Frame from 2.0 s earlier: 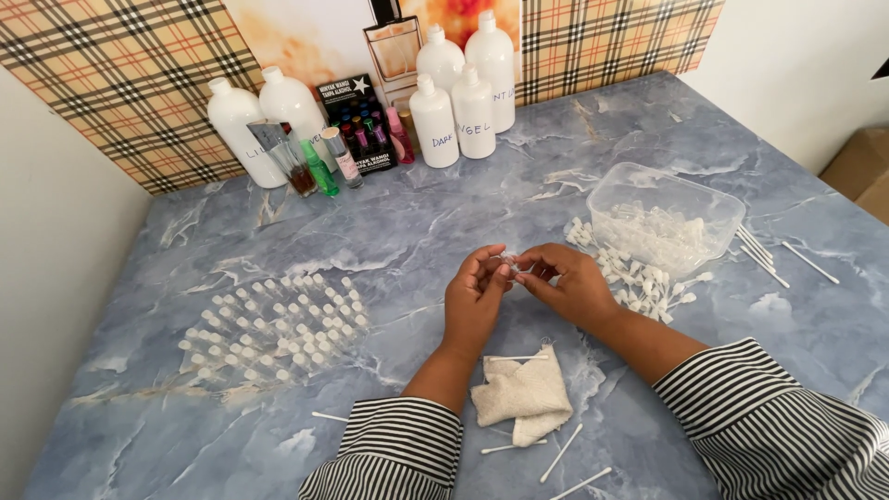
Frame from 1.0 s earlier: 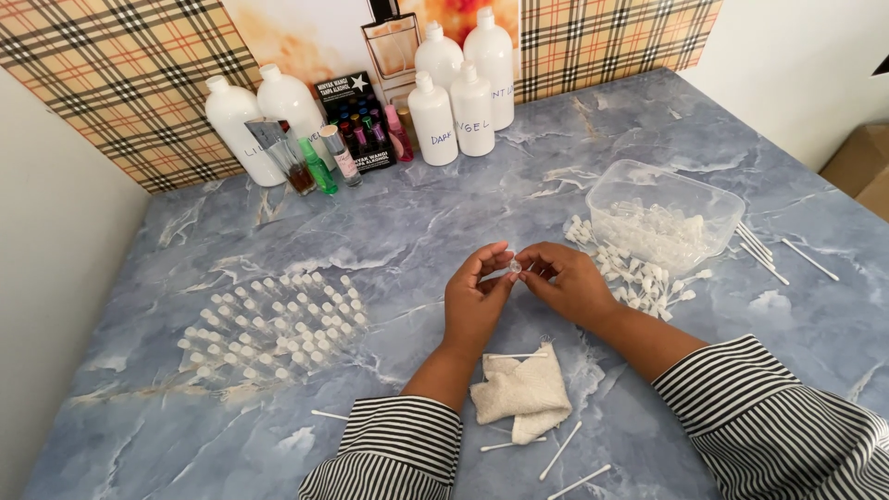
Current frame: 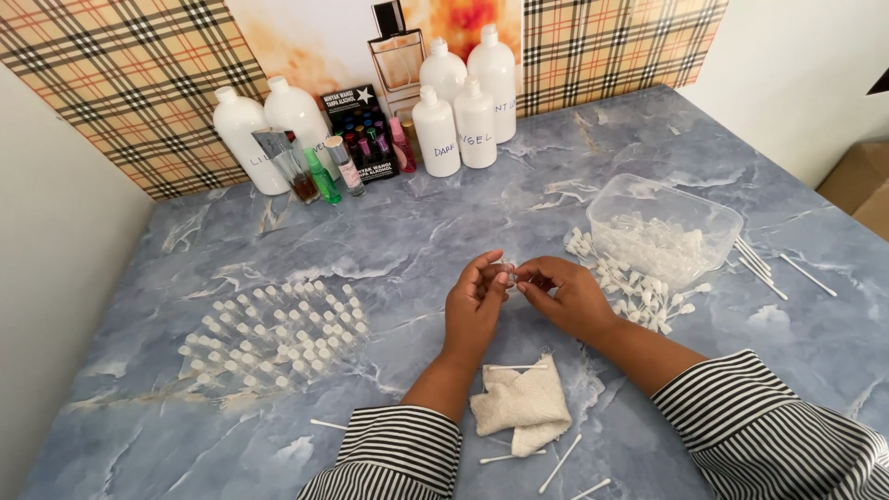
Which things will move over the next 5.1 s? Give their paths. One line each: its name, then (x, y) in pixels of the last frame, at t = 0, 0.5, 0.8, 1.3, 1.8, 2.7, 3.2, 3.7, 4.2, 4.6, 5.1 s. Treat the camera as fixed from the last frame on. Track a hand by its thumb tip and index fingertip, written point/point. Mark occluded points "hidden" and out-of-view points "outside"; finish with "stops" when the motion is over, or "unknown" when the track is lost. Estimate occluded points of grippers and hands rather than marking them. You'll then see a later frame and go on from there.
small clear vial: (507, 275) (504, 271) (508, 277) (491, 267) stops
off-white cloth: (524, 403) (524, 403) (524, 403) (524, 403) (524, 403) (524, 403) (524, 403) (502, 391) (536, 278) (519, 294) (510, 310)
white cotton swab: (517, 367) (517, 367) (517, 367) (517, 367) (517, 367) (505, 374) (502, 325) (494, 341) (477, 374) stops
right hand: (522, 283)/(517, 274) (529, 277)/(524, 268) (524, 283)/(519, 272) (512, 303)/(507, 297) (510, 310)/(505, 302) (511, 376)/(514, 366) (517, 315)/(512, 308) (511, 387)/(504, 376) (549, 243)/(543, 240) (509, 263)/(510, 250) (504, 269)/(505, 263)

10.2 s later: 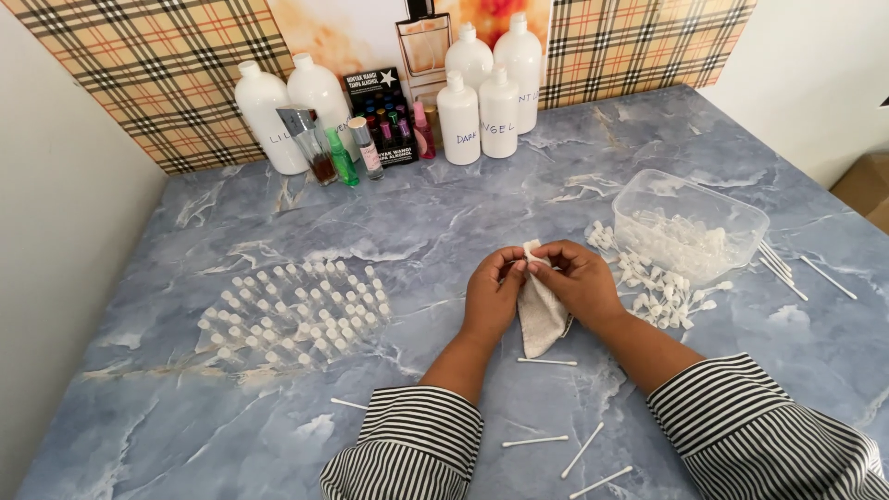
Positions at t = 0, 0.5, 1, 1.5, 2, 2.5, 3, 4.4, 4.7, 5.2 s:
small clear vial: (522, 262) (514, 261) (506, 257) (500, 255) (501, 258) (502, 258) (509, 259) (530, 271) stops
off-white cloth: (540, 306) (541, 306) (547, 305) (546, 333) (561, 318) stops
white cotton swab: (547, 361) (547, 361) (547, 361) (547, 361) (537, 363) (542, 368) (575, 285) hidden hidden hidden
left hand: (521, 260)/(524, 253) (514, 258)/(518, 251) (497, 252)/(503, 245) (492, 252)/(494, 241) (508, 259)/(503, 242) (512, 259)/(505, 242) (518, 264)/(516, 248) (537, 277)/(538, 262) stops
right hand: (531, 265)/(536, 250) (530, 265)/(535, 250) (533, 267)/(537, 252) (518, 306)/(510, 295) (549, 363)/(544, 349) (560, 370)/(566, 354) (567, 295)/(568, 291) (555, 267)/(560, 271) stops

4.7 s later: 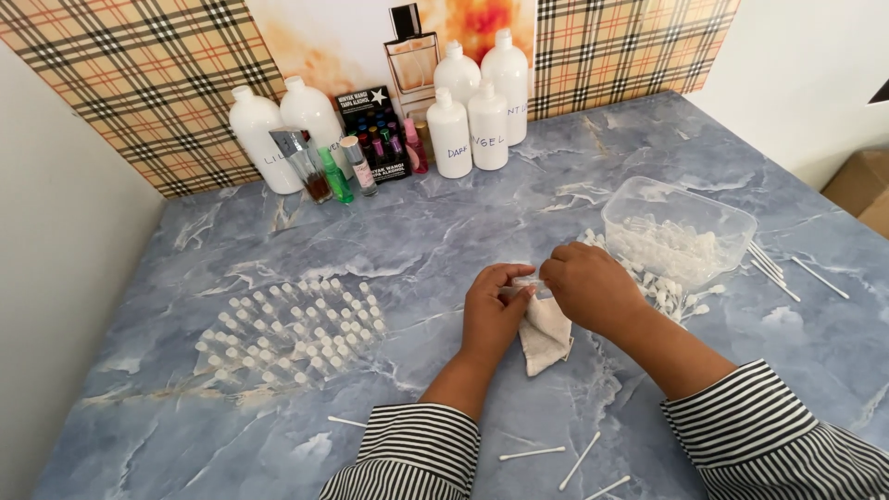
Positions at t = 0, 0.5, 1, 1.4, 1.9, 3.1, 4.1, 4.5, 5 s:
small clear vial: (524, 282) (523, 282) (523, 283) (523, 283) (521, 284) (500, 269) (528, 294) stops
left hand: (532, 289)/(532, 269) (531, 289)/(529, 268) (533, 291)/(532, 272) (532, 290)/(530, 272) (532, 291)/(531, 272) (509, 272)/(507, 256) (530, 298)/(525, 268) stops
right hand: (549, 278)/(552, 280) (547, 277)/(550, 277) (553, 280)/(553, 280) (554, 275)/(558, 277) (550, 276)/(554, 279) (551, 305)/(547, 302) (541, 307)/(537, 294) stops

